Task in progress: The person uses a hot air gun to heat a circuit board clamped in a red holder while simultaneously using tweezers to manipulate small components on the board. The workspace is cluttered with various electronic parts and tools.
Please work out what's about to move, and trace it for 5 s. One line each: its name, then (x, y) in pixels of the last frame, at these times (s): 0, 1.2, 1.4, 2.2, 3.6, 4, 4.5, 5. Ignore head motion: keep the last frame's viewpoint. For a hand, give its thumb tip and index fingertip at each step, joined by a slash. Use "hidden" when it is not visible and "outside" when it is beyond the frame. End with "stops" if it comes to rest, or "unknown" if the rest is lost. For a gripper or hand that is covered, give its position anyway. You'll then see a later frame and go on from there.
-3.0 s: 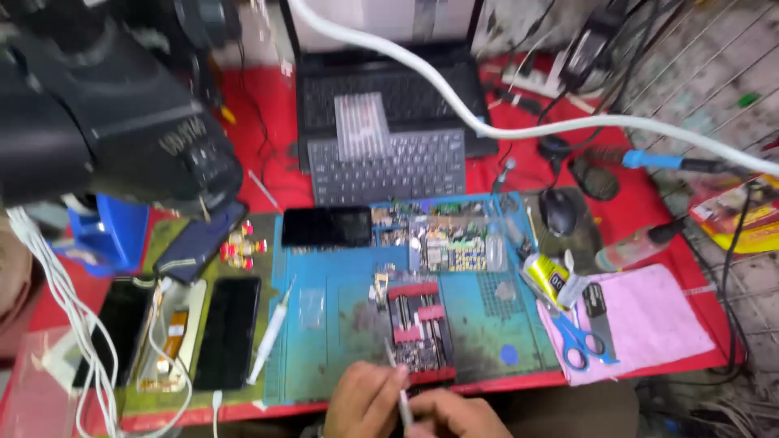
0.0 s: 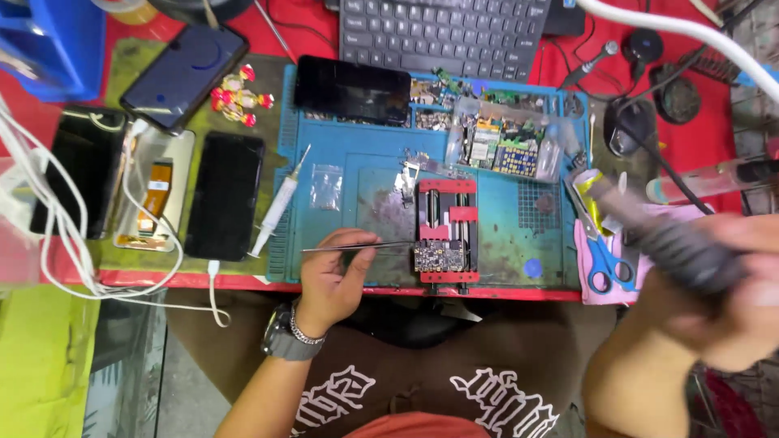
black hot air gun: (694, 255) (563, 218) (570, 219) (590, 201) (581, 204) (571, 210) (554, 200) (552, 198)
metal tweezers: (355, 247) (374, 258) (374, 258) (381, 240) (368, 246) (376, 254) stops
left hand: (371, 250)/(375, 240) (396, 254)/(397, 249) (395, 255)/(398, 250) (399, 240)/(402, 230) (383, 243)/(381, 238) (394, 256)/(393, 246) stops
right hand: (761, 285)/(722, 280) (507, 216)/(506, 213) (509, 215)/(508, 212) (532, 187)/(533, 188) (515, 203)/(517, 207) (547, 224)/(534, 200) (536, 208)/(535, 185) (530, 207)/(529, 185)

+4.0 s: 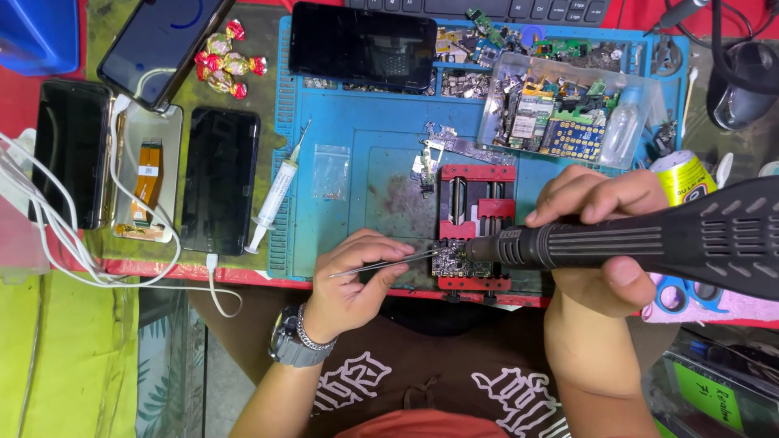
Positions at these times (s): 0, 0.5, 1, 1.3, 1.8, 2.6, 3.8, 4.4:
black hot air gun: (651, 240) (625, 226) (623, 221) (624, 223) (623, 220) (620, 214) (600, 214) (594, 216)
right hand: (610, 259)/(593, 215) (596, 238)/(598, 196) (587, 234)/(588, 194) (593, 240)/(588, 201) (559, 231)/(608, 183) (560, 233)/(590, 184) (555, 233)/(592, 181) (557, 229)/(596, 186)

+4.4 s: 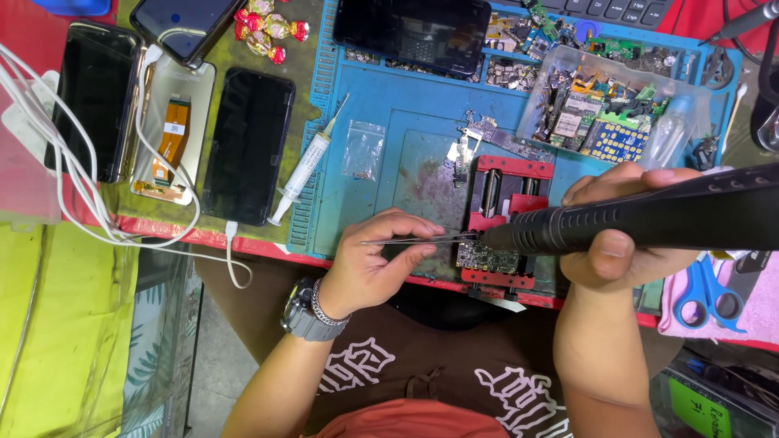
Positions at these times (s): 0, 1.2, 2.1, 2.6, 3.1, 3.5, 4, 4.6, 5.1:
right hand: (610, 230)/(655, 190) (600, 242)/(646, 195) (608, 239)/(656, 191) (607, 240)/(655, 193) (604, 243)/(649, 193) (602, 244)/(650, 194) (603, 243)/(651, 196) (607, 247)/(652, 196) (611, 247)/(658, 197)

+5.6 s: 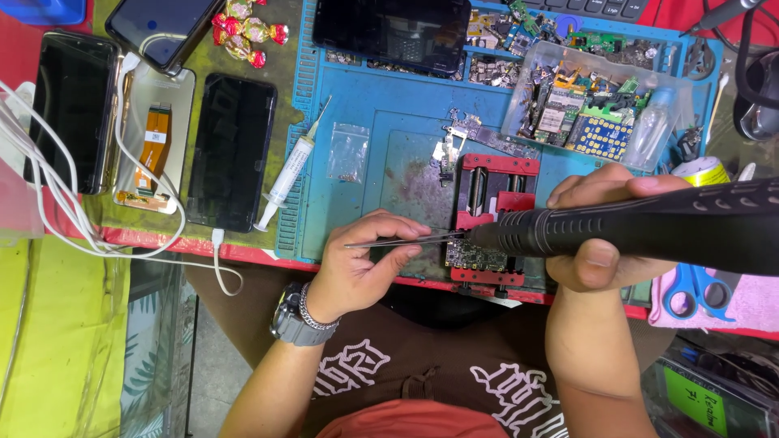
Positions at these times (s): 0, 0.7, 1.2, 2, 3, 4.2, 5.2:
left hand: (417, 248)/(417, 236) (417, 248)/(417, 236) (414, 248)/(413, 237) (405, 246)/(400, 235) (409, 245)/(406, 235) stops

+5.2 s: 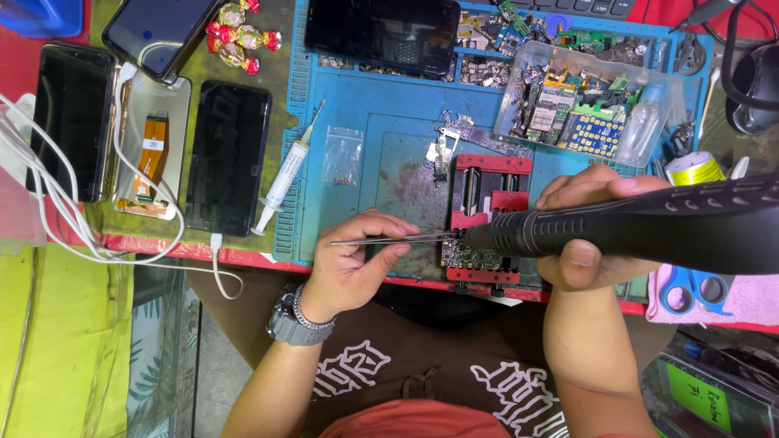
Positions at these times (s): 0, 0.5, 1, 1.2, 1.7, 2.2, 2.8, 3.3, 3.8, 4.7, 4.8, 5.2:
black hot air gun: (629, 225) (628, 226) (628, 227) (629, 228) (630, 228) (628, 226) (629, 228) (630, 226) (637, 221) (605, 167) (612, 163) (622, 151)
metal tweezers: (388, 241) (388, 241) (389, 241) (390, 242) (390, 241) (390, 240) (391, 242) (392, 241) (364, 246) hidden hidden hidden
left hand: (407, 245)/(403, 235) (407, 246)/(403, 237) (408, 246)/(404, 237) (408, 246)/(406, 237) (407, 246)/(405, 237) (408, 246)/(406, 237) (410, 247)/(408, 235) (410, 248)/(408, 237) (391, 247)/(401, 238) unknown
right hand: (572, 237)/(617, 189) (572, 237)/(615, 189) (574, 240)/(618, 189) (574, 240)/(620, 192) (574, 240)/(621, 192) (576, 239)/(619, 191) (576, 240)/(621, 189) (575, 239)/(619, 188) (560, 238)/(591, 190) (551, 205)/(562, 167) (552, 205)/(574, 155) (562, 200)/(574, 160)

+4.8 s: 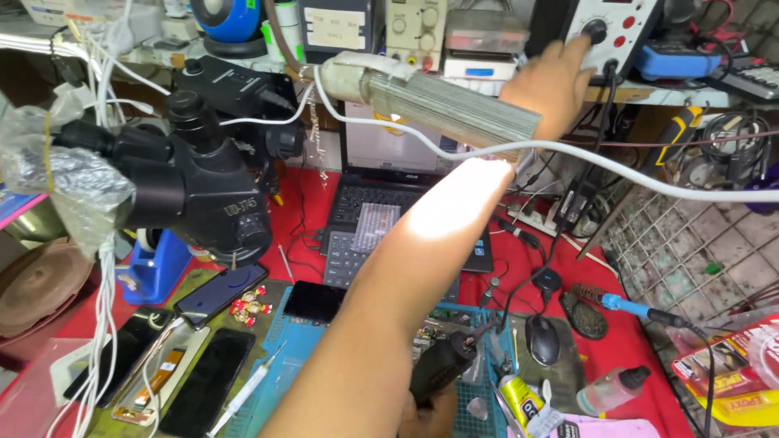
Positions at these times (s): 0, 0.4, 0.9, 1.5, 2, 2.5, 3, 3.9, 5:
black hot air gun: (439, 366) (443, 359) (456, 369) (424, 353) (411, 370) (400, 383) stops
metal tweezers: hidden hidden (517, 218) outside (305, 435) (307, 434) stops
left hand: (592, 73)/(584, 48) (556, 61)/(606, 23) (502, 231)/(505, 229) outside (313, 437)/(311, 428) (317, 437)/(313, 426) stops
right hand: (408, 392)/(423, 364) (414, 388)/(423, 367) (422, 389)/(440, 370) (391, 377)/(406, 347) (392, 387)/(403, 358) (390, 394)/(403, 362) stops

